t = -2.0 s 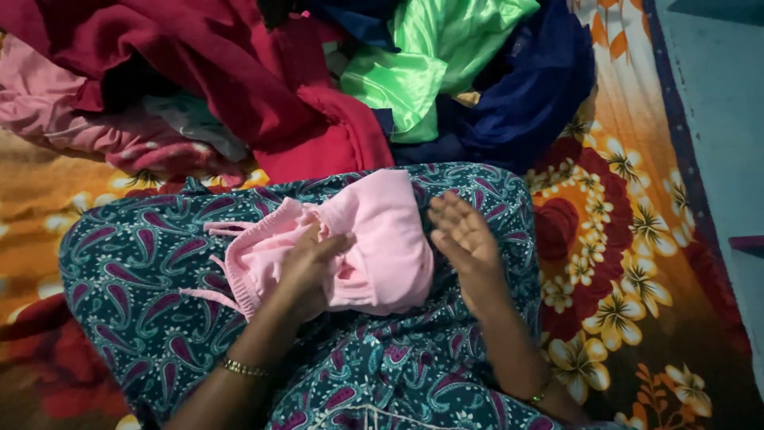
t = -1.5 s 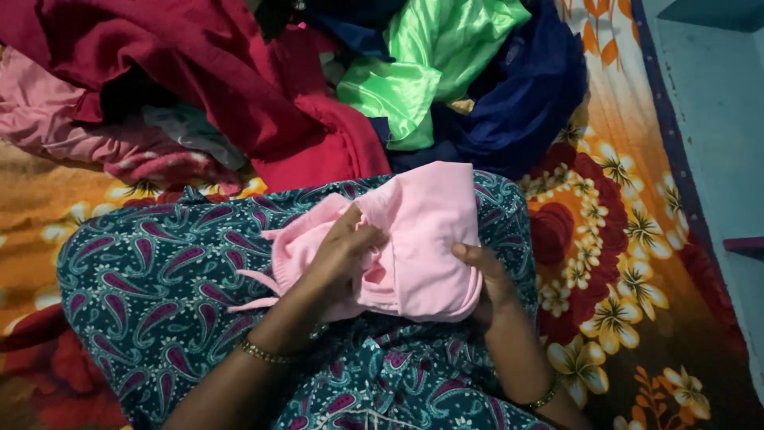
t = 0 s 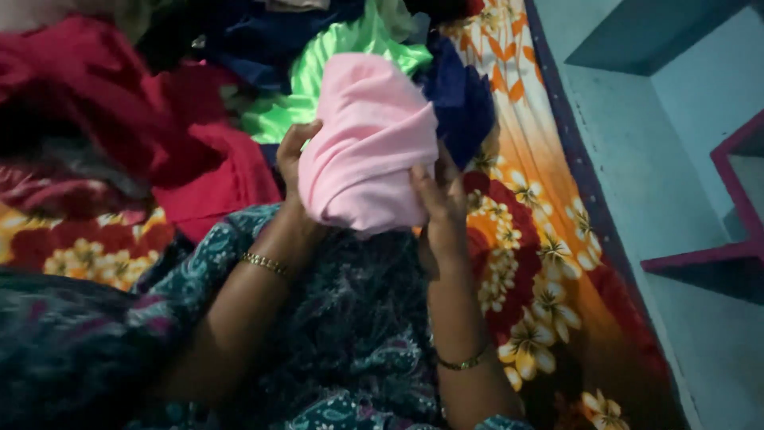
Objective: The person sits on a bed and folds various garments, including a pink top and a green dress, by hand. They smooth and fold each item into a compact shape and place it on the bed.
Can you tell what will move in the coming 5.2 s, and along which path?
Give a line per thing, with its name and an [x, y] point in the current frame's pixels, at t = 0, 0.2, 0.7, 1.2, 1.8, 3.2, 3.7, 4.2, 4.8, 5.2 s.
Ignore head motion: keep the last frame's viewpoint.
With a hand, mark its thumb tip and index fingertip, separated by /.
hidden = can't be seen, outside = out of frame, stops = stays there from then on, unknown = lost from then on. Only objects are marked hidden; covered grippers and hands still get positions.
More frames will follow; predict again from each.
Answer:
light pink top: [368, 146] [362, 122] [330, 144] [320, 155] [309, 161] [422, 164] [564, 255] [542, 268] [561, 268] [549, 269]
left hand: [324, 122]/[345, 116] [322, 113]/[343, 111] [302, 148]/[328, 146] [306, 150]/[334, 147] [302, 160]/[335, 153] [402, 197]/[394, 138] [529, 252]/[542, 201] [489, 277]/[506, 235] [474, 273]/[494, 234] [481, 258]/[500, 217]
right hand: [417, 169]/[427, 133] [404, 164]/[406, 135] [375, 166]/[368, 150] [368, 181]/[353, 167] [366, 188]/[351, 172] [436, 209]/[438, 185] [569, 278]/[564, 267] [543, 285]/[539, 277] [507, 268]/[540, 258] [505, 272]/[533, 257]

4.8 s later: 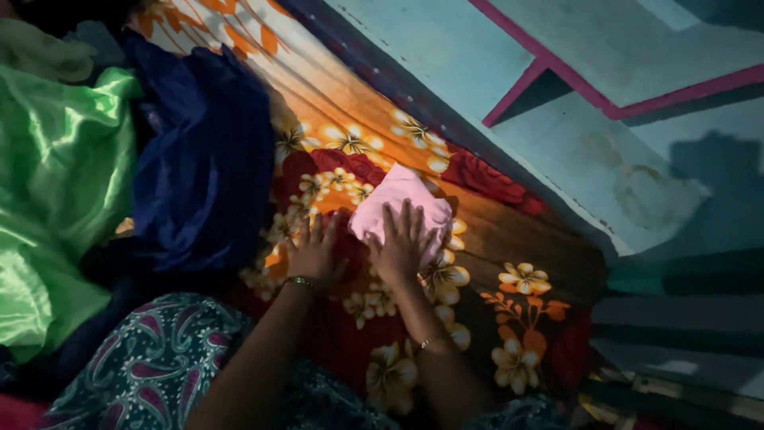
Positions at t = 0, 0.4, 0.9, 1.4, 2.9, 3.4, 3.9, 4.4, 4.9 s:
light pink top: [401, 213] [397, 215] [364, 257] stops
green satin and tulle dress: [60, 197] [60, 197] [60, 197] [60, 197] [91, 326] outside outside outside outside
left hand: [347, 264]/[334, 215] [334, 256]/[316, 205] [151, 298]/[95, 250] outside outside outside outside outside outside
right hand: [369, 235]/[387, 203] [375, 234]/[385, 202] [268, 268]/[272, 221] [25, 404]/outside outside outside outside outside outside

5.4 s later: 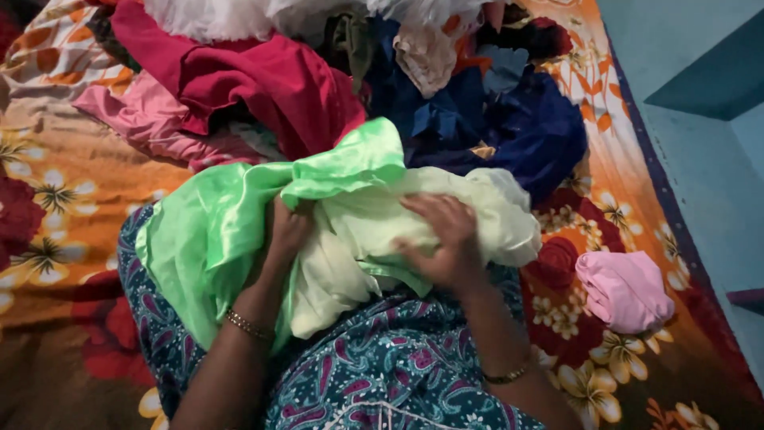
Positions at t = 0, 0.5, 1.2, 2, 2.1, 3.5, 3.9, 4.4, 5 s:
green satin and tulle dress: [328, 233] [331, 254] [335, 238] [337, 228] [349, 223] [339, 246] [328, 236] [325, 239] [307, 278]
left hand: [312, 190]/[317, 184] [316, 202]/[289, 163] [350, 268]/[349, 224] [297, 255]/[294, 226] [276, 246]/[270, 220] [343, 272]/[336, 200] [290, 250]/[288, 199] [213, 217]/[225, 201] [149, 214]/[132, 182]
right hand: [408, 241]/[416, 207] [436, 231]/[426, 214] [402, 261]/[410, 225] [487, 223]/[481, 203] [512, 234]/[502, 208] [508, 206]/[503, 182] [504, 206]/[506, 179] [419, 246]/[422, 196] [457, 214]/[472, 187]

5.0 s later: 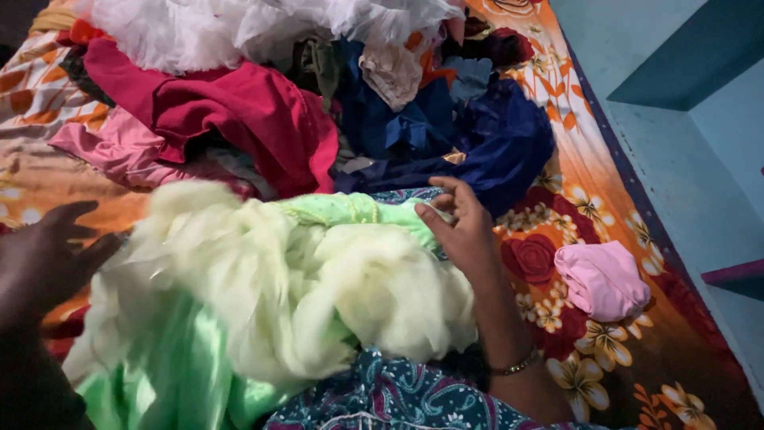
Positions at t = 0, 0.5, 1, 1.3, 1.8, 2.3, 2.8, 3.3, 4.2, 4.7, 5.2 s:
green satin and tulle dress: [275, 287] [258, 280] [249, 285] [251, 282] [262, 256] [267, 234] [310, 195] [321, 226] [319, 160] [300, 111] [308, 213]
left hand: [106, 239]/[86, 208] [343, 268]/[331, 207] [293, 254]/[298, 227] [277, 247]/[290, 226] [168, 159]/[183, 169] [326, 237]/[344, 200] [178, 145]/[181, 131] [402, 259]/[361, 177] [170, 144]/[151, 129] [146, 123]/[128, 93] [289, 148]/[279, 96]
right hand: [415, 208]/[427, 182] [368, 309]/[364, 230] [389, 251]/[385, 253] [381, 248]/[381, 193] [396, 177]/[404, 164] [422, 149]/[425, 154] [488, 101]/[481, 106] [437, 160]/[445, 122] [507, 80]/[502, 52] [557, 0]/outside [430, 134]/[444, 104]

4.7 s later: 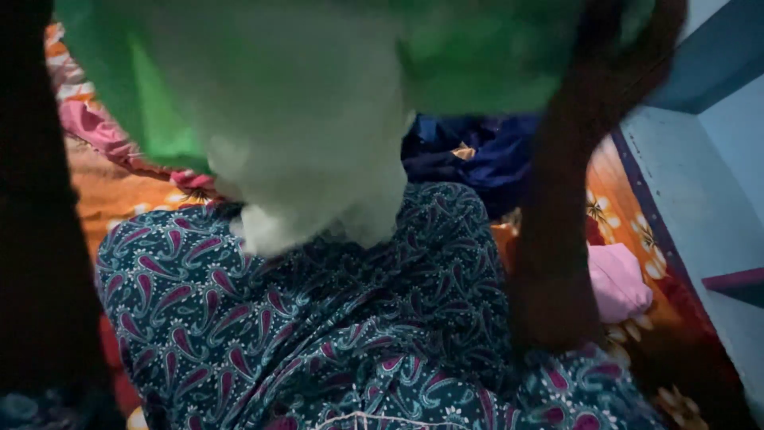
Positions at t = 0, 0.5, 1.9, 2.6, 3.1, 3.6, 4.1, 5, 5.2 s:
green satin and tulle dress: [316, 102] [318, 207] [299, 217] [296, 220] [297, 219] [297, 220] [298, 219] [292, 222] [291, 222]
left hand: [152, 103]/[134, 70] [301, 138]/[295, 85] [333, 237]/[337, 200] [329, 238]/[341, 206] [327, 238]/[340, 207] [325, 239]/[338, 208] [357, 249]/[373, 225] [401, 255]/[403, 244] [400, 257]/[400, 247]
right hand: [603, 3]/outside [449, 134]/[466, 102] [374, 251]/[370, 240] [402, 253]/[403, 244] [424, 256]/[422, 248] [434, 262]/[436, 252] [438, 244]/[436, 233] [412, 253]/[414, 236] [411, 254]/[416, 235]

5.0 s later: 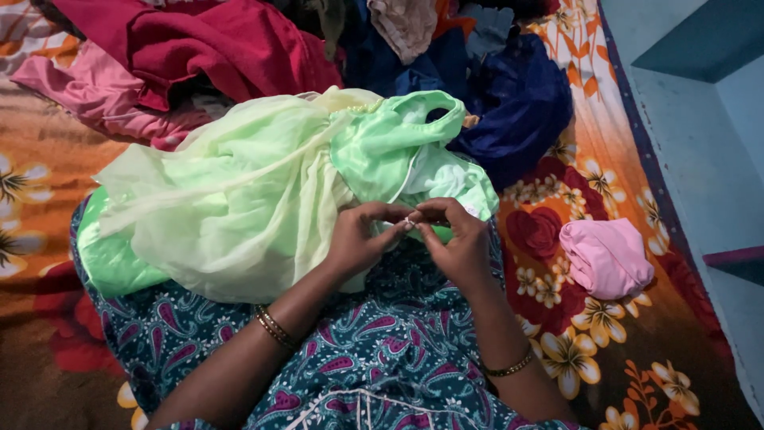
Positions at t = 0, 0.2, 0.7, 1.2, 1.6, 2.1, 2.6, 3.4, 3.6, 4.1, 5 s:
left hand: [406, 225]/[409, 214] [405, 227]/[405, 217] [395, 229]/[393, 220] [386, 225]/[385, 217] [381, 228]/[379, 214] [367, 228]/[366, 220] [366, 228]/[364, 223] [376, 240]/[370, 233] [374, 244]/[371, 237] [374, 247]/[378, 236] [374, 237]/[364, 232]
right hand: [419, 224]/[421, 206] [417, 224]/[423, 204] [447, 228]/[440, 219] [470, 234]/[463, 230] [395, 230]/[395, 214] [391, 231]/[390, 224] [390, 235]/[393, 229] [394, 238]/[395, 231] [392, 237]/[397, 232] [391, 240]/[395, 236] [384, 235]/[389, 238]

